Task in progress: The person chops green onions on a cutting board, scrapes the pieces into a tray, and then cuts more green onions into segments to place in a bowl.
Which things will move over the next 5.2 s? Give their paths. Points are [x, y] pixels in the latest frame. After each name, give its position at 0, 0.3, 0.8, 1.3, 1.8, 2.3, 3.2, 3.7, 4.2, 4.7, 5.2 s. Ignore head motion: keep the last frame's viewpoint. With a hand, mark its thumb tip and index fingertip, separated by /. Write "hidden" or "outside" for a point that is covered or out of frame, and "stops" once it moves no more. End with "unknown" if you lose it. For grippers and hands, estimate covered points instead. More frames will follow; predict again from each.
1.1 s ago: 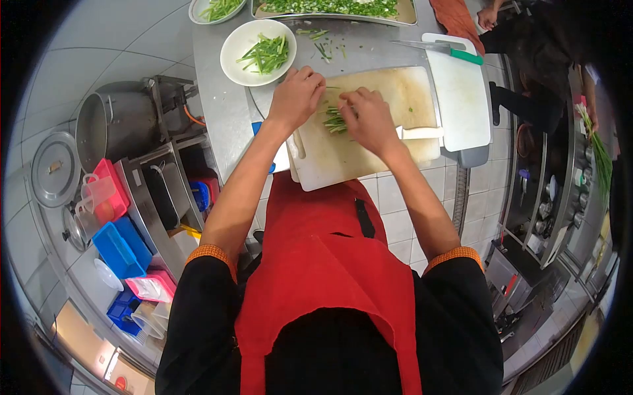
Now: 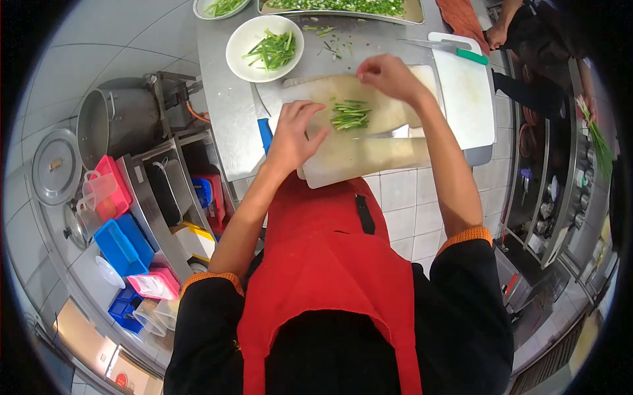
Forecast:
single pale green onion segment: hidden hidden hidden hidden hidden hidden hidden hidden [370, 128] [396, 118] [390, 113]
left hand: [321, 126]/[321, 106] [343, 128]/[329, 102] [348, 111]/[334, 84] [337, 127]/[333, 115] [344, 132]/[341, 120] [343, 138]/[325, 106] [349, 131]/[335, 97] [347, 130]/[345, 114] [358, 131]/[363, 125] [357, 110]/[353, 101] [373, 113]/[377, 105]
right hand: [361, 77]/[359, 76] [362, 101]/[359, 97] [378, 112]/[371, 97] [370, 126]/[368, 117] [369, 125]/[371, 122] [355, 139]/[382, 111] [353, 136]/[377, 108] [368, 130]/[369, 124] [376, 136]/[379, 128] [399, 133]/[406, 125] [397, 123]/[402, 111]

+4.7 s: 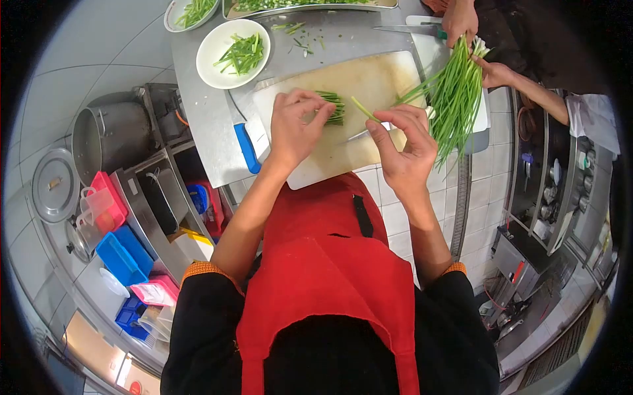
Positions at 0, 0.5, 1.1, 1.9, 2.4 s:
single pale green onion segment: [365, 110] [357, 105] [202, 10] hidden hidden
left hand: [328, 105]/[323, 96] [339, 107]/[341, 98] [214, 21]/[205, 6] [308, 95]/[313, 90] [303, 41]/[302, 28]
right hand: [370, 125]/[377, 116] [366, 115]/[370, 102] [361, 105]/[358, 90] [350, 103]/[331, 95] [355, 104]/[338, 90]

